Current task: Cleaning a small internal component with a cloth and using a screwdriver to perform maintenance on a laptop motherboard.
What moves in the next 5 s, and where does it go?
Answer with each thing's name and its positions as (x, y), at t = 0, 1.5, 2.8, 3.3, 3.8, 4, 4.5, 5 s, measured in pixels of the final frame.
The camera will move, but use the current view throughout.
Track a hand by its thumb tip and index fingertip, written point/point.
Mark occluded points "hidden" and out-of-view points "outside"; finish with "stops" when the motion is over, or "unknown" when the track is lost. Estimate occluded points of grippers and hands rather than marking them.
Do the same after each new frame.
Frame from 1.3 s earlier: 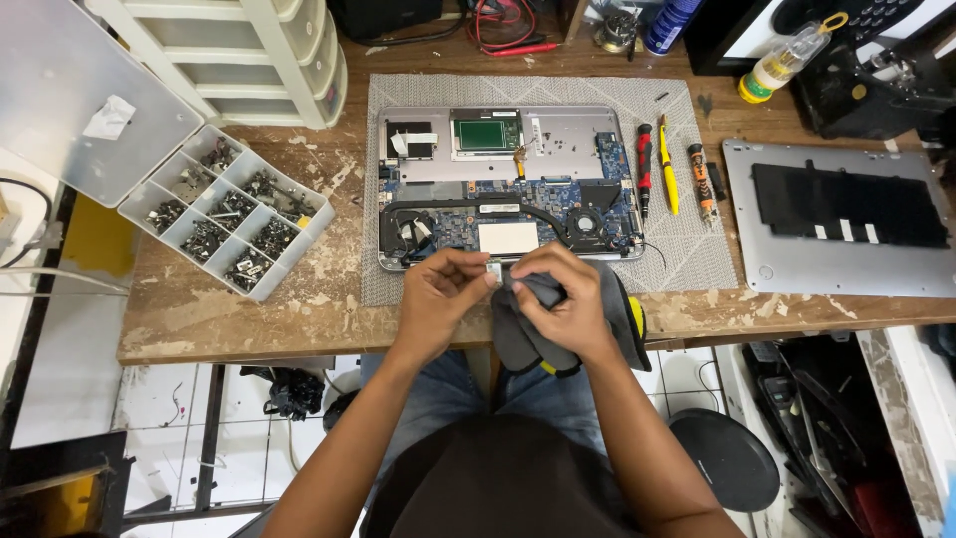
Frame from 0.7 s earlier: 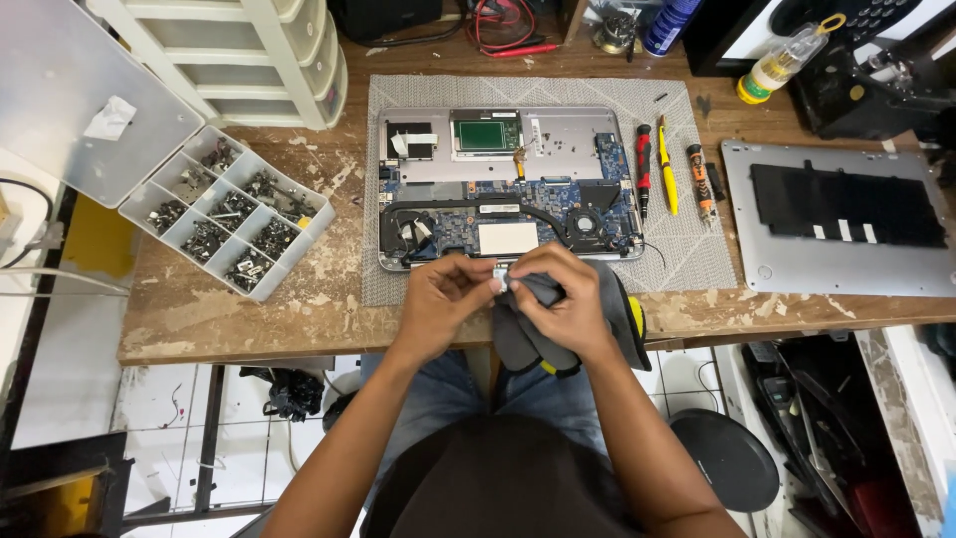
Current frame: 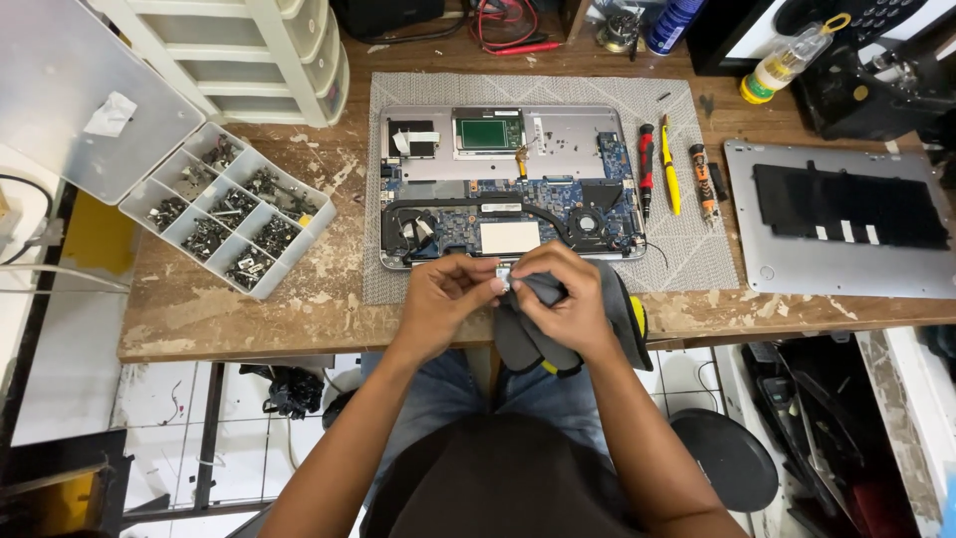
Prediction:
left hand: (503, 284)/(498, 262) (502, 285)/(497, 264) (505, 284)/(503, 267) (503, 280)/(498, 259) (496, 279)/(486, 257) (500, 282)/(477, 275) (501, 284)/(466, 280) (505, 286)/(468, 282)

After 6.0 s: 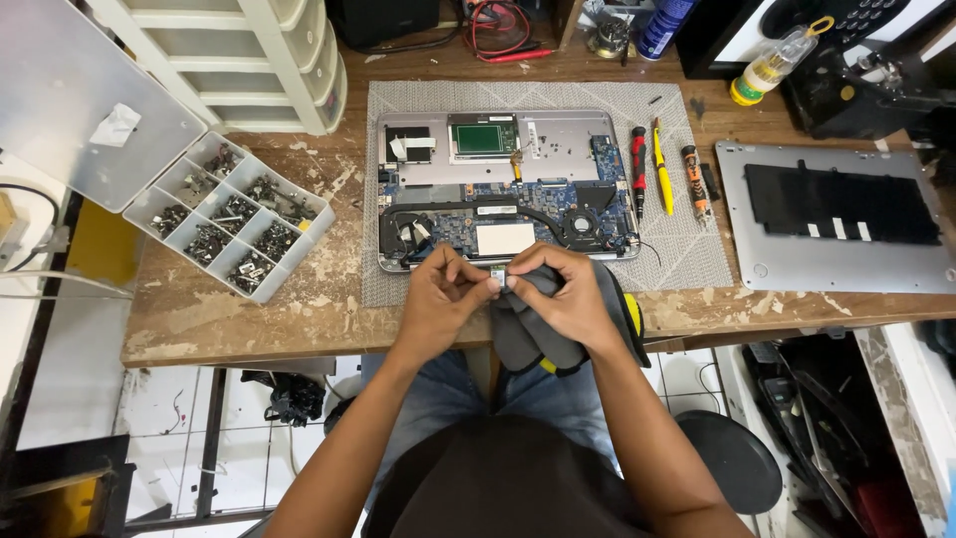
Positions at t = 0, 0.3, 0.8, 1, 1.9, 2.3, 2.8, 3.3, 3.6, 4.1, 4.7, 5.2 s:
left hand: (497, 283)/(455, 281) (503, 287)/(463, 286) (484, 273)/(459, 267) (485, 274)/(458, 265) (491, 276)/(462, 251) (493, 277)/(465, 252) (500, 282)/(492, 264) stops
right hand: (509, 279)/(509, 275) (513, 269)/(517, 264) (517, 264)/(521, 259) (516, 266)/(519, 261) (508, 280)/(509, 276) (508, 279)/(505, 276) (506, 281)/(505, 278) (508, 279)/(505, 277) (513, 276)/(512, 273) stops

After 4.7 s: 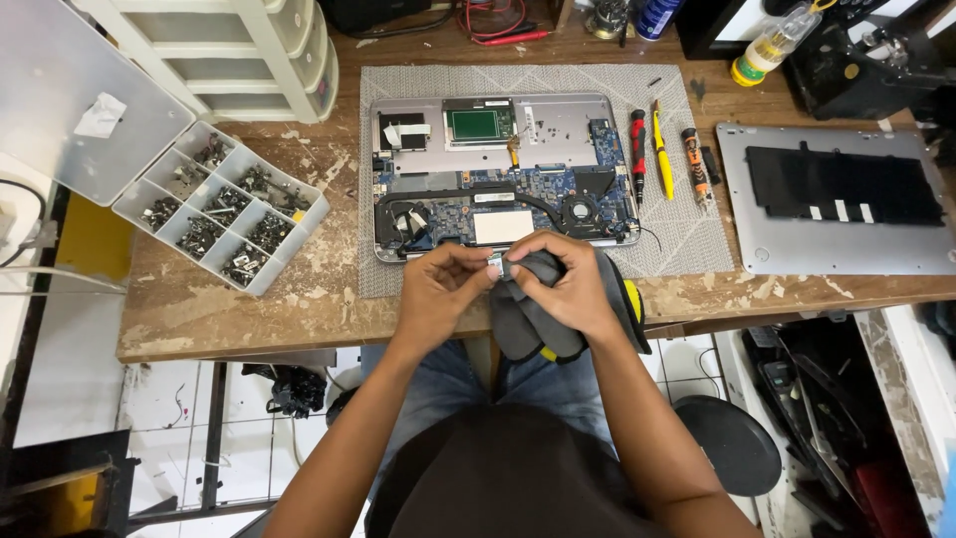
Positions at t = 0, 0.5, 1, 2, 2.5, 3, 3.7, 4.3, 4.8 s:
small white-labeled circuit card: (496, 265) (499, 270) (499, 269) (499, 274) (497, 270) (478, 254) (478, 255) (480, 257) (472, 249)
gray and yellow cloth: (560, 306) (560, 306) (561, 305) (562, 306) (561, 307) (560, 307) (550, 243) (538, 253) outside
left hand: (499, 273)/(491, 252) (500, 275)/(496, 256) (502, 275)/(497, 256) (501, 278)/(499, 259) (500, 276)/(496, 255) (478, 258)/(468, 241) (476, 258)/(467, 245) (479, 257)/(473, 247) (472, 254)/(467, 245)
right hand: (510, 266)/(510, 259) (509, 270)/(513, 264) (507, 275)/(511, 268) (508, 276)/(510, 273) (506, 277)/(506, 274) (509, 267)/(516, 266) (556, 266)/(561, 236) (568, 249)/(539, 223) outside

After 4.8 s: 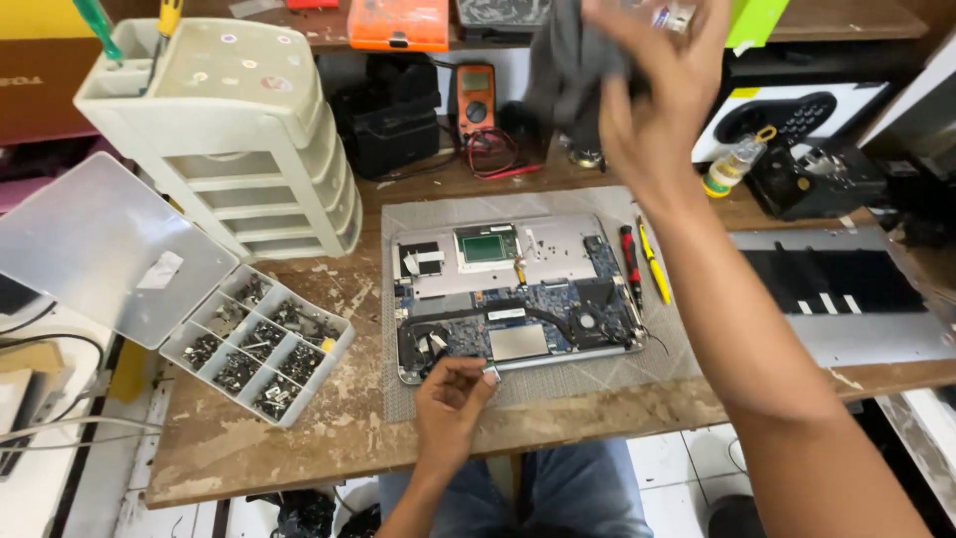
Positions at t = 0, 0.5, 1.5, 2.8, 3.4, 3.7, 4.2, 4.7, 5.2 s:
small white-labeled circuit card: (491, 372) (490, 370) (561, 260) (559, 266) (566, 269) (567, 268) (564, 265) stops
yellow-handled brush: (653, 262) (653, 262) (643, 259) (599, 261) stops
left hand: (492, 377)/(487, 368) (491, 373)/(487, 367) (562, 263)/(557, 252) (556, 268)/(548, 249) (564, 274)/(546, 250) (563, 272)/(543, 251) (559, 270)/(538, 253) stops
right hand: (626, 77)/(597, 27) (552, 98)/(535, 96) (635, 241)/(641, 239) (579, 265)/(575, 267) (577, 255)/(579, 261) (572, 262)/(575, 266) (575, 260)/(579, 267) stops

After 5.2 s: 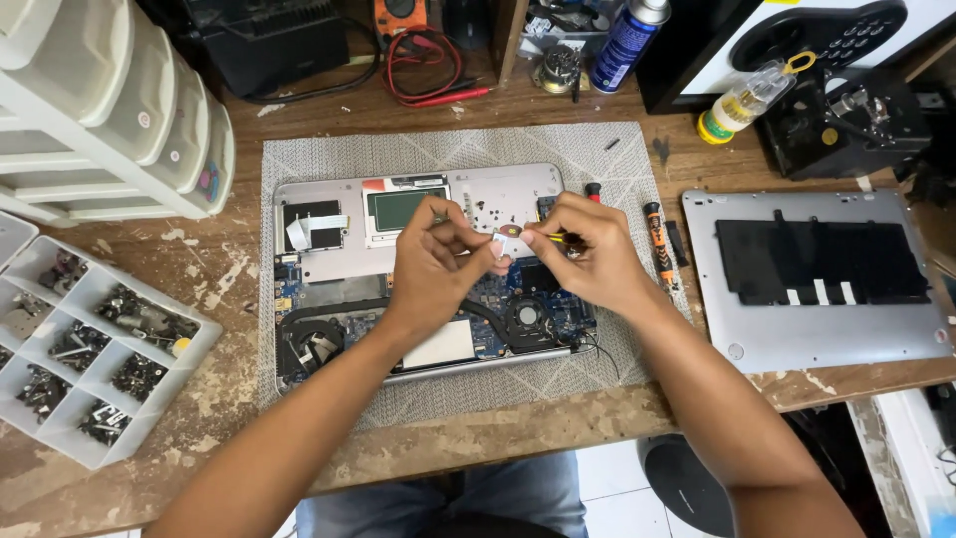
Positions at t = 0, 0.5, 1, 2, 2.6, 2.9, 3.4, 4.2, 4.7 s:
small white-labeled circuit card: (502, 244) (509, 249) (506, 249) (494, 254) (502, 257) (513, 267) (507, 236) (512, 235) (518, 241)
yellow-handled brush: (559, 239) (554, 240) (556, 242) (553, 248) (554, 248) (563, 234) (578, 227) (569, 271) (570, 280)
left hand: (498, 252)/(469, 231) (503, 254)/(474, 238) (498, 254)/(469, 240) (486, 262)/(468, 244) (500, 264)/(468, 243) (512, 271)/(482, 243) (514, 241)/(522, 217) (515, 244)/(516, 227) (517, 246)/(514, 231)
right hand: (525, 234)/(533, 244) (519, 236)/(528, 245) (523, 238)/(529, 247) (516, 239)/(517, 245) (524, 250)/(524, 255) (526, 231)/(529, 236) (543, 220)/(545, 224) (533, 234)/(541, 250) (533, 243)/(545, 257)

